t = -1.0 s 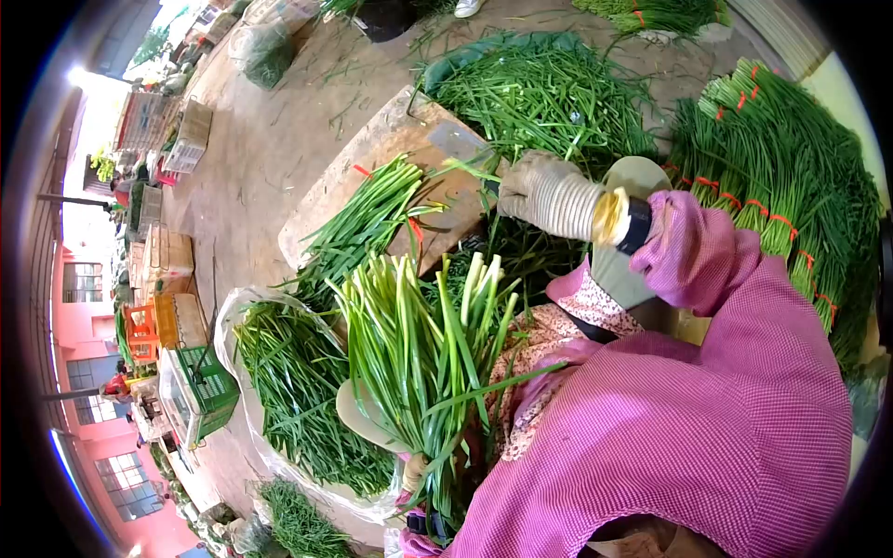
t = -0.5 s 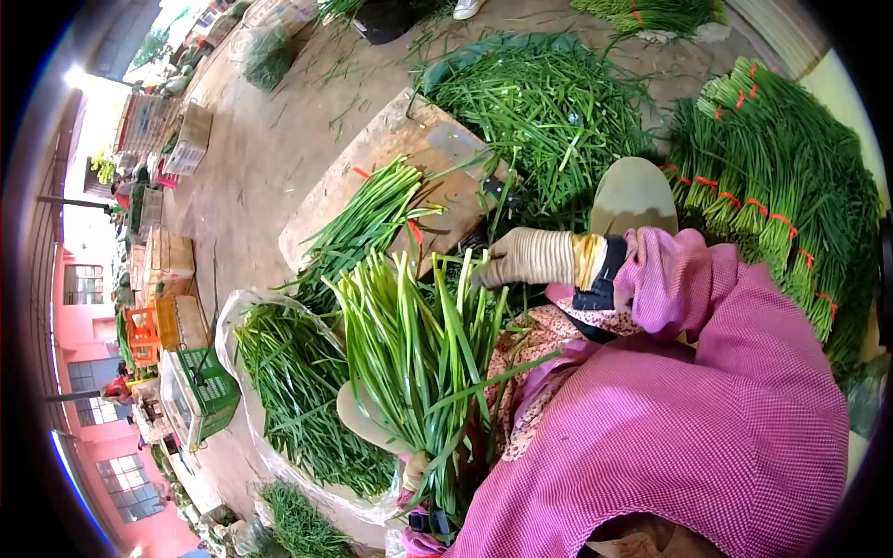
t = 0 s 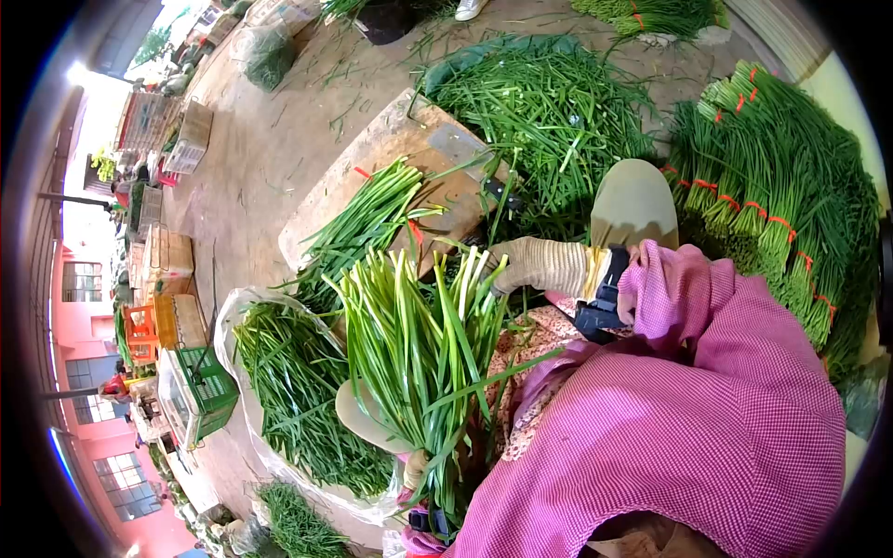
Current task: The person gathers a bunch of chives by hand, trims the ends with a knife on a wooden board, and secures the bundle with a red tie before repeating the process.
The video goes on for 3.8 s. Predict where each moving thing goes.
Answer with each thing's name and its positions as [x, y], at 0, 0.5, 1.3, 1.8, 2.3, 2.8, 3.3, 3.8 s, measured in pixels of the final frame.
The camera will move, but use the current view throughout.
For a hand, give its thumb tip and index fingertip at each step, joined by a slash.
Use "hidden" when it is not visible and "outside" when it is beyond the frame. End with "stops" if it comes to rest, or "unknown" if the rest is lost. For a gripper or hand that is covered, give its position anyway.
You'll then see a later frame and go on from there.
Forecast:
large untied bunch of chives: [423, 363] [430, 363] [430, 361] [421, 355] [407, 359] [415, 354] [436, 367] [447, 355]
left hand: [433, 461]/[449, 446] [419, 453]/[425, 442] [417, 453]/[425, 442] [416, 448]/[425, 436] [416, 452]/[427, 439] [426, 454]/[445, 436] [437, 466]/[461, 436] [439, 459]/[456, 407]
right hand: [491, 286]/[482, 280] [507, 271]/[496, 273] [479, 264]/[463, 267] [543, 132]/[555, 119] [538, 132]/[558, 121] [497, 318]/[511, 335] [551, 103]/[553, 102] [444, 245]/[451, 237]

